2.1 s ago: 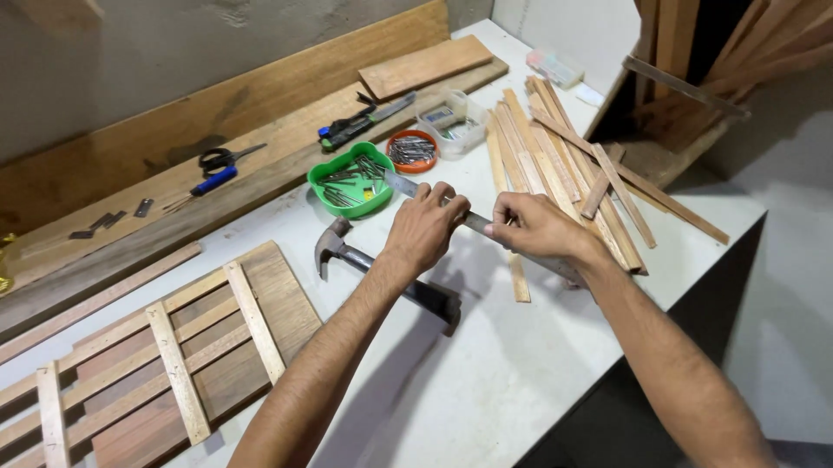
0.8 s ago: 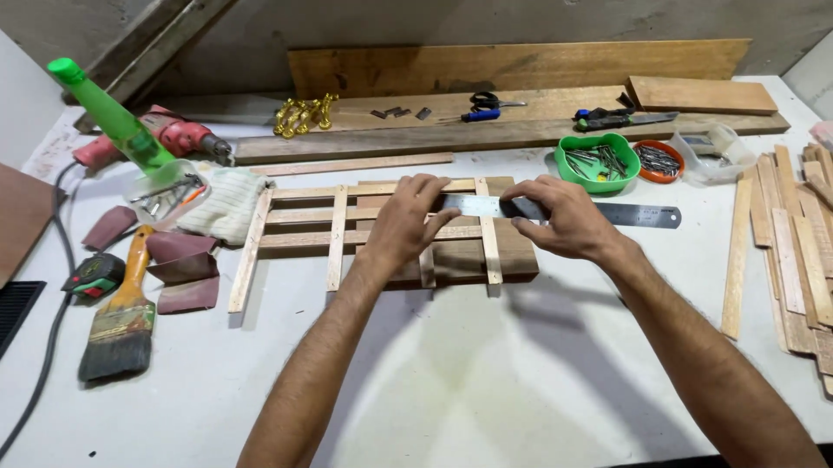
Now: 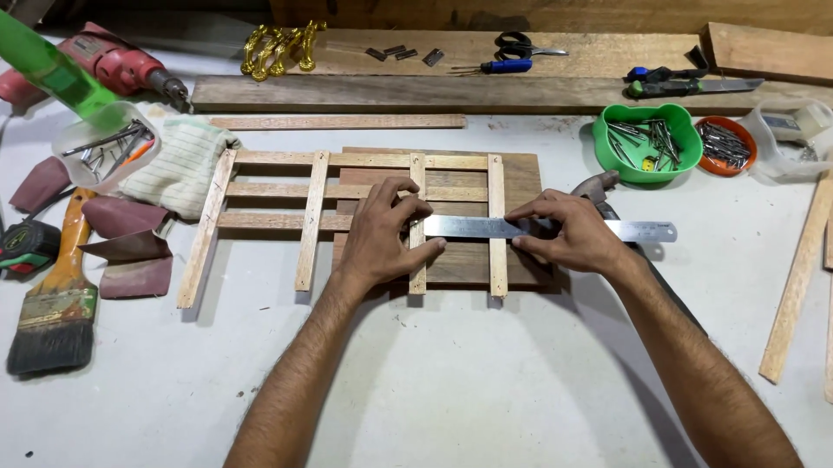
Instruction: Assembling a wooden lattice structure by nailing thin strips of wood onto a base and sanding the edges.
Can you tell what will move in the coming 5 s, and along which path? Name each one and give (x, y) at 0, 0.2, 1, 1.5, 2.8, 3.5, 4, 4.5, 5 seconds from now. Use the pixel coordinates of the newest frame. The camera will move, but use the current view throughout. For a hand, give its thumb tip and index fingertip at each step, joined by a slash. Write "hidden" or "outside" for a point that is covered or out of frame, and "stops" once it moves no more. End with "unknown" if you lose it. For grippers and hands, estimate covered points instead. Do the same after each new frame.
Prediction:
steel ruler: (549, 229) (550, 232) (558, 235) (559, 236) (651, 197) (817, 289) (797, 295) (817, 297) (817, 297)
left hand: (437, 241)/(425, 215) (461, 259)/(433, 219) (492, 268)/(465, 224) (487, 273)/(468, 217) (513, 190)/(515, 147) (698, 246)/(708, 224) (699, 244)/(709, 218) (529, 186)/(524, 164) (451, 222)/(436, 191)
right hand: (516, 247)/(511, 222) (518, 247)/(512, 225) (517, 249)/(511, 226) (516, 250)/(513, 225) (628, 223)/(631, 189) (799, 294)/(805, 269) (787, 281)/(785, 255) (577, 241)/(578, 217) (496, 245)/(522, 213)

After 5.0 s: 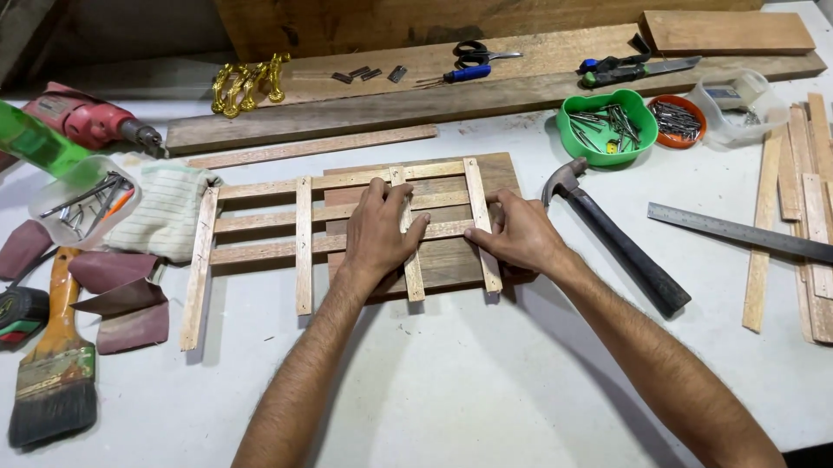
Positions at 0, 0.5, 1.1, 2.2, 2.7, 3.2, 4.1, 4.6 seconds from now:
left hand: (424, 219)/(406, 191) (424, 220)/(404, 191) (442, 188)/(424, 168) (665, 144)/(649, 129) (667, 123)/(654, 114) (654, 119)/(653, 112) stops
right hand: (470, 234)/(491, 201) (473, 234)/(491, 204) (535, 224)/(549, 194) (700, 138)/(702, 126) (681, 127)/(680, 125) (673, 130)/(686, 132) (676, 131)/(702, 120) (666, 131)/(697, 117)

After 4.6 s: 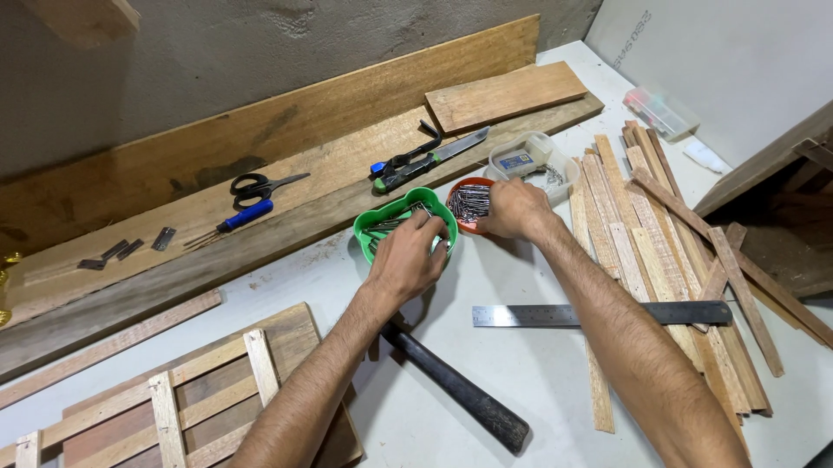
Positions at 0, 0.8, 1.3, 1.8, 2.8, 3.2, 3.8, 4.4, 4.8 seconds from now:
claw hammer with black handle: (436, 371) (436, 371) (436, 371) (445, 381) (344, 417) (333, 406) (338, 399) (357, 442) outside
small nail: hidden (499, 249) (428, 329) (261, 444) stops
left hand: (442, 247)/(441, 237) (514, 294)/(495, 266) (405, 349)/(422, 331) (258, 458)/(265, 432) (235, 450)/(236, 437) (252, 444)/(253, 434) (261, 453)/(260, 440) (264, 443)/(242, 435) (263, 443)/(235, 439)
right hand: (476, 231)/(502, 208) (508, 248)/(508, 265) (454, 325)/(445, 322) (417, 407)/(430, 369) outside/(312, 409) (268, 462)/(306, 390) (269, 458)/(313, 383) (290, 465)/(317, 447) outside

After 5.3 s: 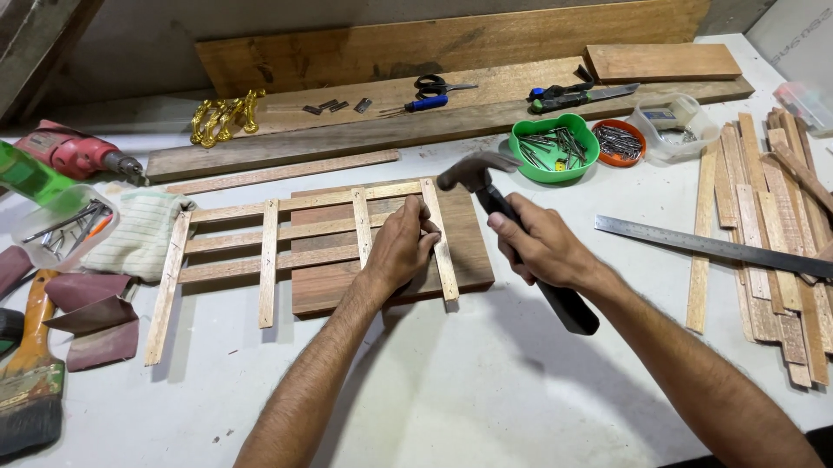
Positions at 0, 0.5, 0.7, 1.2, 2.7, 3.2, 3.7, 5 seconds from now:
claw hammer with black handle: (519, 237) (530, 256) (535, 231) (522, 250) (567, 237) (574, 256) (581, 258) (581, 258)
left hand: (436, 232)/(424, 217) (441, 240)/(431, 213) (443, 262)/(426, 202) (445, 261)/(426, 201) (448, 262)/(430, 202) (445, 265)/(428, 205) (506, 266)/(493, 225) (22, 315)/outside
right hand: (493, 218)/(503, 232) (495, 234)/(510, 254) (501, 218)/(516, 235) (485, 227)/(503, 248) (545, 236)/(558, 236) (547, 244)/(561, 235) (565, 229)/(568, 232) (149, 278)/(159, 265)

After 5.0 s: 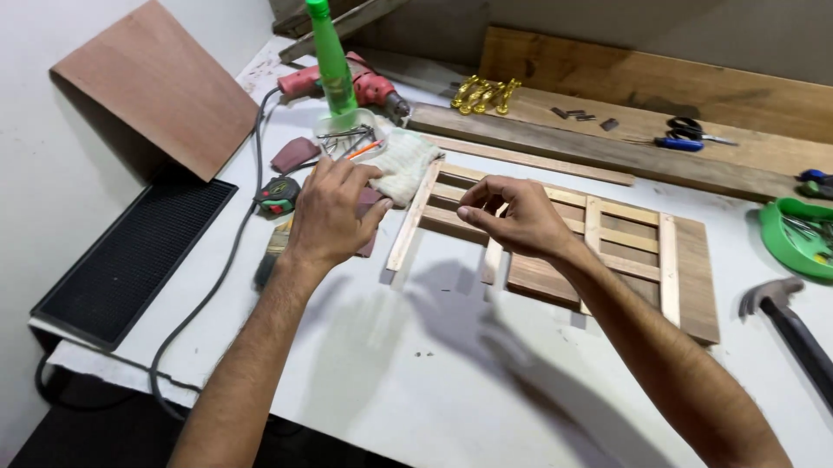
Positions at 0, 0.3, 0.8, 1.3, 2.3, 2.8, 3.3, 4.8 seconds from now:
maroon sandpaper sheet: (370, 229) (370, 229) (371, 210) (493, 188) (703, 259) (708, 265) (691, 261) (700, 262)
left hand: (389, 206)/(377, 174) (341, 219)/(331, 191) (343, 192)/(338, 185) (482, 162)/(475, 152) (724, 230)/(714, 223) (735, 341)/(756, 211) (742, 265)/(725, 219) (697, 260)/(691, 258)
right hand: (463, 216)/(466, 209) (386, 218)/(393, 202) (390, 199)/(398, 197) (538, 169)/(534, 177) (807, 263)/(792, 255) (792, 256)/(792, 255) (764, 271)/(770, 242) (760, 271)/(746, 259)

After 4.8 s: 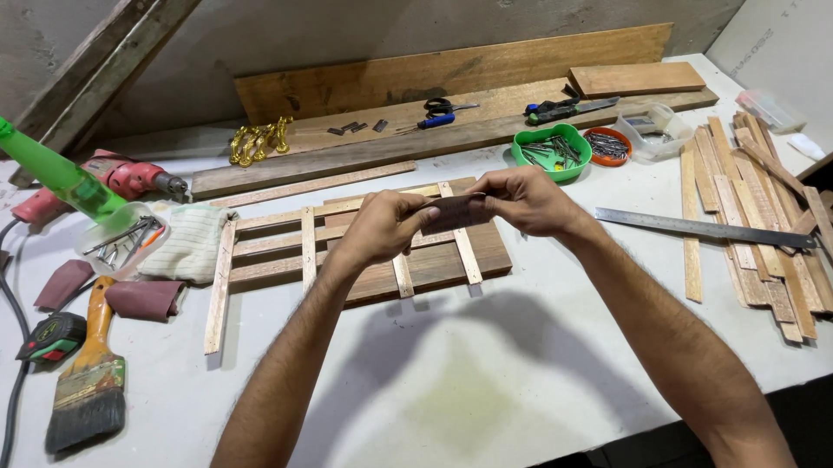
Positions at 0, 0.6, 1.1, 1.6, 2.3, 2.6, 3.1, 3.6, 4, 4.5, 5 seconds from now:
maroon sandpaper sheet: (454, 212) (448, 221) (445, 214) (447, 208) (445, 215) (446, 207) (446, 228) (442, 207) (446, 226) (445, 209) (448, 225)
left hand: (435, 216)/(436, 215) (436, 237)/(444, 215) (424, 233)/(440, 208) (423, 224)/(435, 204) (428, 236)/(434, 216) (421, 226)/(437, 207) (427, 250)/(434, 230) (418, 225)/(431, 209) (421, 244)/(434, 227) (426, 230)/(430, 210) (427, 242)/(435, 228)
right hand: (475, 206)/(465, 200) (479, 228)/(450, 215) (470, 227)/(446, 209) (469, 223)/(445, 207) (467, 233)/(447, 210) (466, 228)/(447, 204) (474, 243)/(451, 224) (467, 221)/(445, 204) (471, 244)/(449, 224) (467, 222)/(448, 205) (471, 242)/(452, 222)

